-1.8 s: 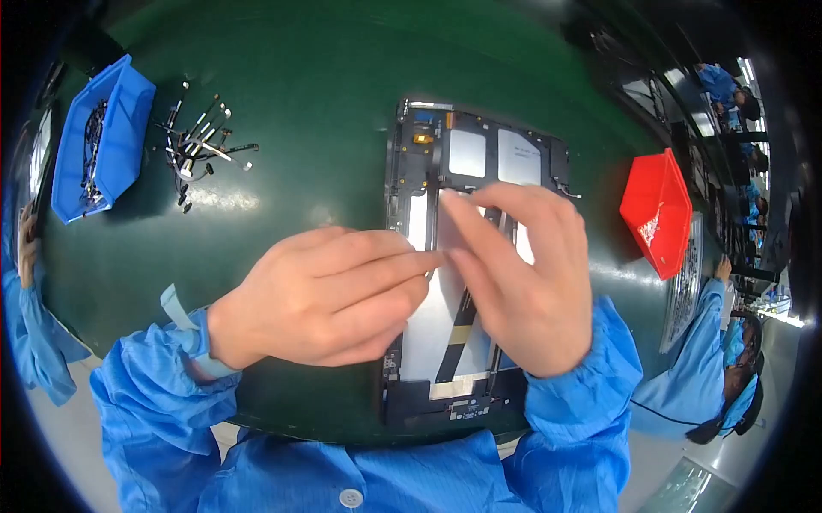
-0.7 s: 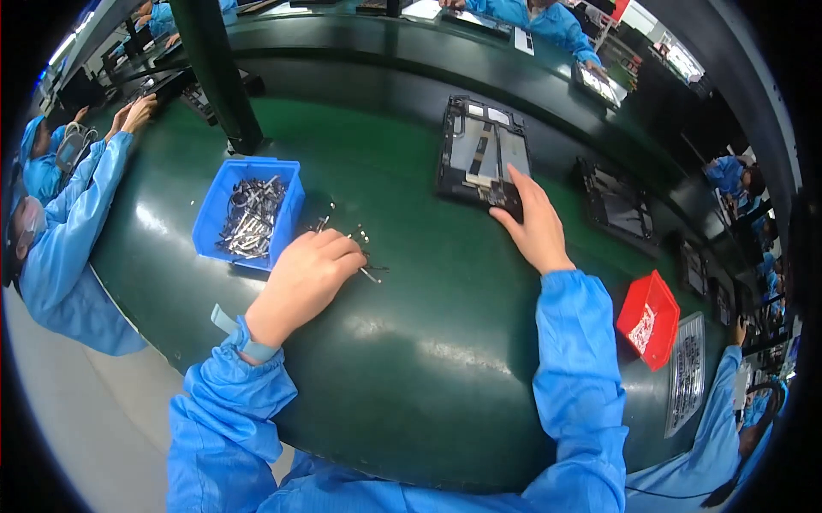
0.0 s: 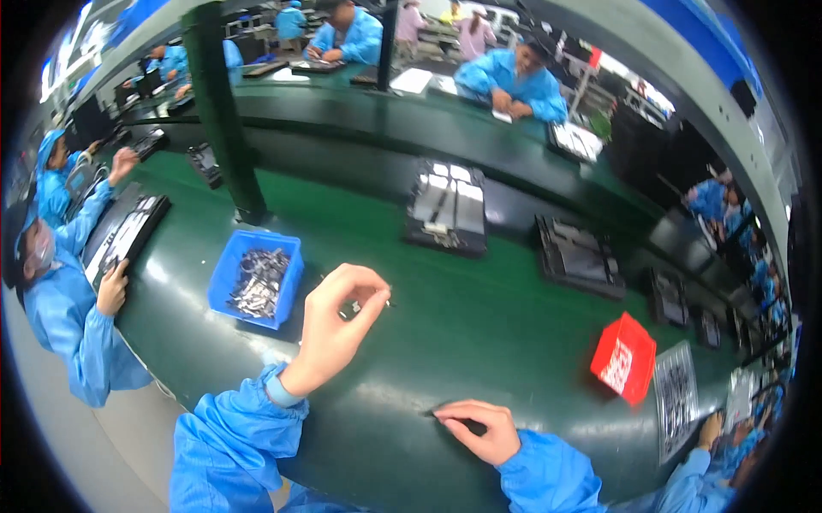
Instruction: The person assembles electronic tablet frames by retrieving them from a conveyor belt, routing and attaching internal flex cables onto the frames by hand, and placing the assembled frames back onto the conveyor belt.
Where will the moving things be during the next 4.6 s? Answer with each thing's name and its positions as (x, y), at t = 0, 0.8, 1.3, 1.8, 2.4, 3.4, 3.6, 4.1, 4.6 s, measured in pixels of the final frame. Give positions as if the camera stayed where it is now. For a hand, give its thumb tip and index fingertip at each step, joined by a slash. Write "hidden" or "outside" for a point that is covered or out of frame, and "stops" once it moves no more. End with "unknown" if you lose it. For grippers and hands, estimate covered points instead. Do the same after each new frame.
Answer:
open black tablet frame: (578, 254) (578, 254) (578, 254) (578, 254) (578, 254) (578, 254) (578, 254) (499, 224) (499, 251)
thin black flex cable: hidden (484, 378) (488, 389) (482, 396) (480, 397) (500, 400) (504, 401) hidden hidden
left hand: (389, 302)/(385, 293) (460, 402)/(465, 397) (460, 416)/(479, 401) (461, 411)/(473, 402) (470, 423)/(477, 417) (472, 424)/(478, 421) (471, 424)/(477, 421) (481, 419)/(485, 418) (470, 432)/(477, 423)
right hand: (451, 421)/(438, 408) (470, 405)/(476, 382) (488, 402)/(485, 387) (486, 405)/(489, 391) (499, 411)/(497, 403) (637, 351)/(643, 331) (596, 287)/(602, 265) (537, 247)/(568, 251) (562, 244)/(560, 235)

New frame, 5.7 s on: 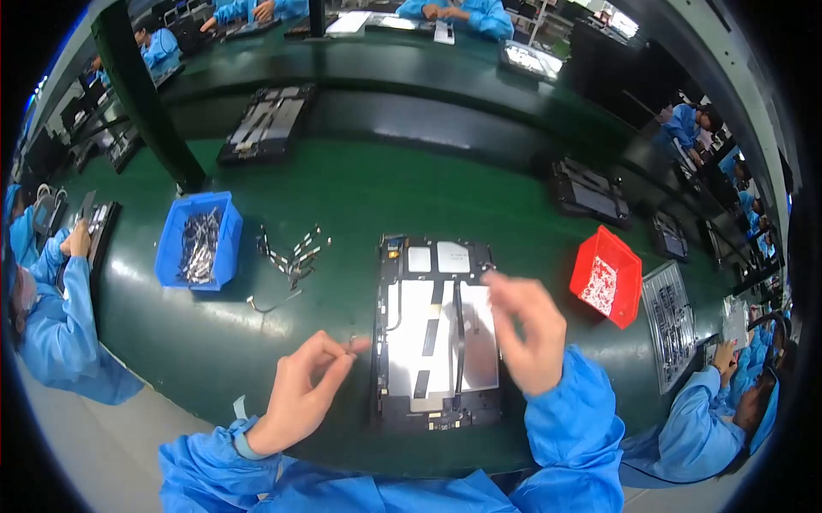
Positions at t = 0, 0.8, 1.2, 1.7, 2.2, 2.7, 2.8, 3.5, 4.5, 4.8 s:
open black tablet frame: (437, 331) (437, 331) (437, 331) (437, 331) (437, 331) (437, 331) (437, 331) (437, 331) (383, 206) (371, 146)
thin black flex cable: (352, 344) (405, 336) (401, 332) (401, 334) (403, 327) (404, 326) (404, 326) (402, 323) (356, 188) (349, 129)
thin black flex cable: (271, 308) (271, 308) (271, 308) (271, 308) (271, 308) (271, 308) (271, 308) (271, 308) (275, 309) (299, 305)
left hand: (344, 356)/(342, 359) (362, 380)/(366, 367) (358, 368)/(372, 346) (365, 361)/(375, 345) (388, 371)/(390, 354) (396, 370)/(384, 359) (398, 373)/(384, 361) (401, 370)/(384, 358) (261, 327)/(264, 311) (266, 327)/(265, 316)
right hand: (494, 319)/(488, 282) (415, 331)/(407, 319) (410, 318)/(405, 308) (415, 320)/(406, 308) (413, 317)/(407, 306) (411, 312)/(411, 303) (410, 311)/(412, 303) (422, 336)/(410, 303) (410, 292)/(412, 229) (378, 206)/(385, 156)

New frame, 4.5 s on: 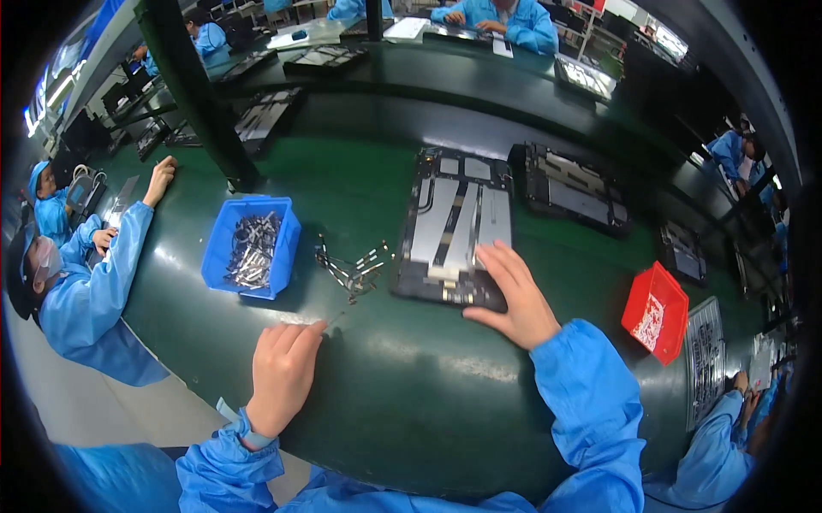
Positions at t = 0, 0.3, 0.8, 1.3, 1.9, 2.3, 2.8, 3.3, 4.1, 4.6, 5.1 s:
open black tablet frame: (456, 228) (442, 163) (370, 131) stops
open black tablet frame: (574, 187) (574, 187) (574, 187) (574, 187) (574, 187) (574, 187) (574, 187) (574, 187) (574, 187) (500, 213) (507, 298)
thin black flex cable: (425, 205) (418, 141) hidden hidden hidden hidden hidden hidden hidden hidden hidden
thin black flex cable: (331, 323) (358, 323) (411, 320) (516, 343) (509, 365) (489, 361) (494, 392) (507, 358) (440, 163) (434, 202) (424, 266)
left hand: (315, 341)/(320, 325) (322, 343)/(323, 333) (407, 328)/(400, 307) (476, 394)/(493, 380) (484, 406)/(495, 386) (482, 403)/(489, 388) (487, 407)/(492, 395) (487, 375)/(492, 371) (441, 180)/(437, 183) (512, 343)/(505, 339) (435, 315)/(428, 322)
right hand: (471, 316)/(480, 253) (444, 224)/(454, 173) (464, 270)/(453, 242) (510, 368)/(510, 365) (497, 395)/(506, 375) (512, 387)/(513, 374) (497, 396)/(499, 383) (635, 330)/(634, 325) (551, 203)/(573, 188) (549, 191)/(546, 183) (550, 206)/(558, 192)

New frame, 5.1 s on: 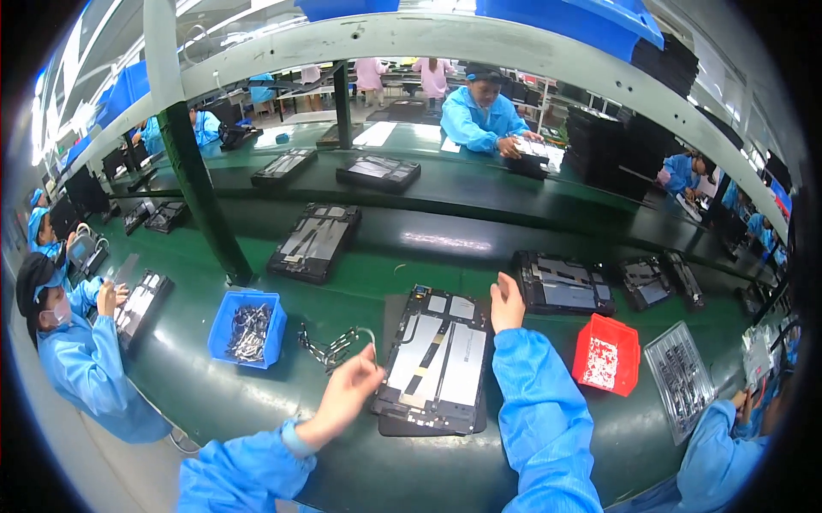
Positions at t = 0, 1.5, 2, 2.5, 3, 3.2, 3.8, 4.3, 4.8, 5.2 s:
open black tablet frame: (437, 359) (445, 418) stops
thin black flex cable: (372, 341) (413, 435) (421, 427) (416, 428) (413, 427) (411, 425) (413, 421) stops
left hand: (385, 378)/(381, 384) (414, 472)/(403, 470) outside/(392, 464) (392, 483)/(379, 450) (384, 449)/(390, 435) (379, 448)/(391, 436) (405, 461)/(404, 444) (409, 463)/(402, 448) stops
right hand: (485, 286)/(493, 272) (438, 468)/(407, 451) (425, 415)/(419, 398) (417, 414)/(414, 404) (415, 414)/(412, 404) (419, 415)/(412, 403) (426, 418)/(416, 404) (421, 403)/(421, 393) (421, 403)/(417, 392) (427, 411)/(415, 394)

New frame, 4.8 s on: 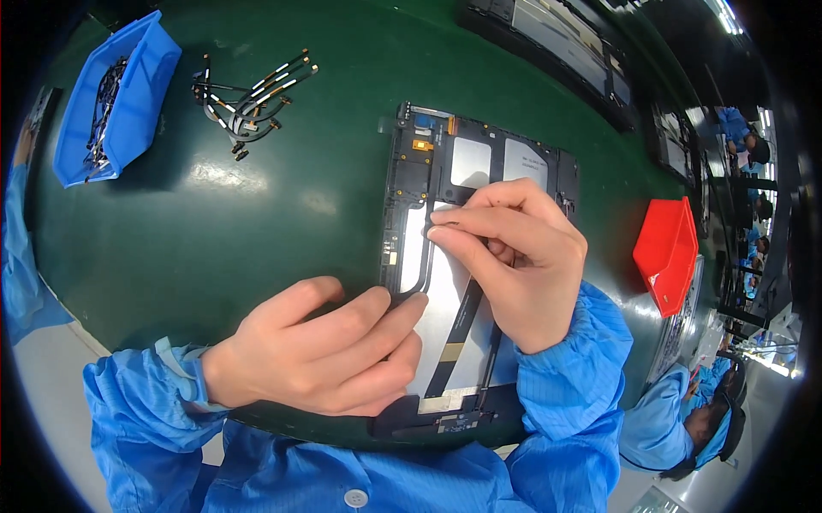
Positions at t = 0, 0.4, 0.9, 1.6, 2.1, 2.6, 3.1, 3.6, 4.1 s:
open black tablet frame: (469, 267) (469, 267) (469, 267) (593, 269) (586, 350) (611, 364) hidden hidden hidden
open black tablet frame: (555, 41) (555, 41) (555, 41) (555, 41) (508, 2) (574, 33) (417, 259) (450, 277) (450, 277)
open black tablet frame: (672, 144) (672, 144) (672, 144) (672, 144) (672, 144) (672, 144) (672, 144) (661, 104) (772, 125)
thin black flex cable: (426, 272) (423, 268) (420, 259) (541, 224) (476, 314) (489, 273) hidden hidden hidden
left hand: (404, 378)/(388, 337) (403, 369)/(386, 332) (391, 377)/(395, 327) (450, 74)/(415, 15) outside outside (362, 370)/(338, 305) (267, 144)/(265, 129) (280, 46)/(275, 42)
right hand: (443, 240)/(442, 216) (454, 263)/(446, 230) (485, 261)/(476, 205) (613, 316)/(662, 261) (572, 340)/(625, 262) (586, 309)/(614, 233) outside (594, 39)/(598, 31) (618, 198)/(599, 164)

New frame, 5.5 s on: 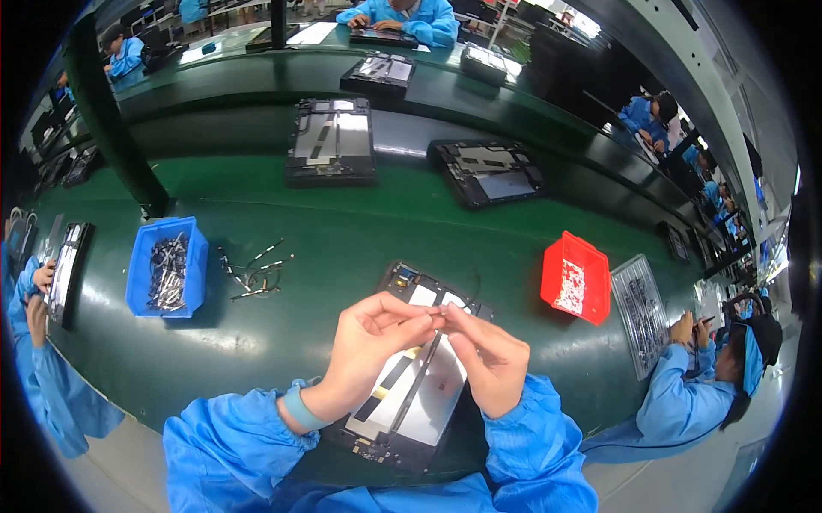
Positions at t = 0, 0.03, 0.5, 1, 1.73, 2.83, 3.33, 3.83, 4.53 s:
thin black flex cable: (465, 305) (470, 305) (477, 317) (474, 355) (458, 375) (328, 349) (337, 383) (395, 422) (380, 388)
left hand: (421, 319)/(422, 309) (425, 324)/(426, 315) (443, 372)/(456, 342) (444, 385)/(465, 363) (445, 407)/(443, 398) (330, 365)/(353, 353) (339, 422)/(353, 398) (387, 466)/(376, 452) (341, 424)/(343, 400)
right hand: (445, 341)/(445, 310) (448, 341)/(449, 310) (457, 355)/(459, 329) (479, 363)/(477, 343) (459, 387)/(464, 371) (581, 290)/(583, 280) (453, 393)/(473, 332) (408, 415)/(387, 400) (390, 377)/(383, 370)

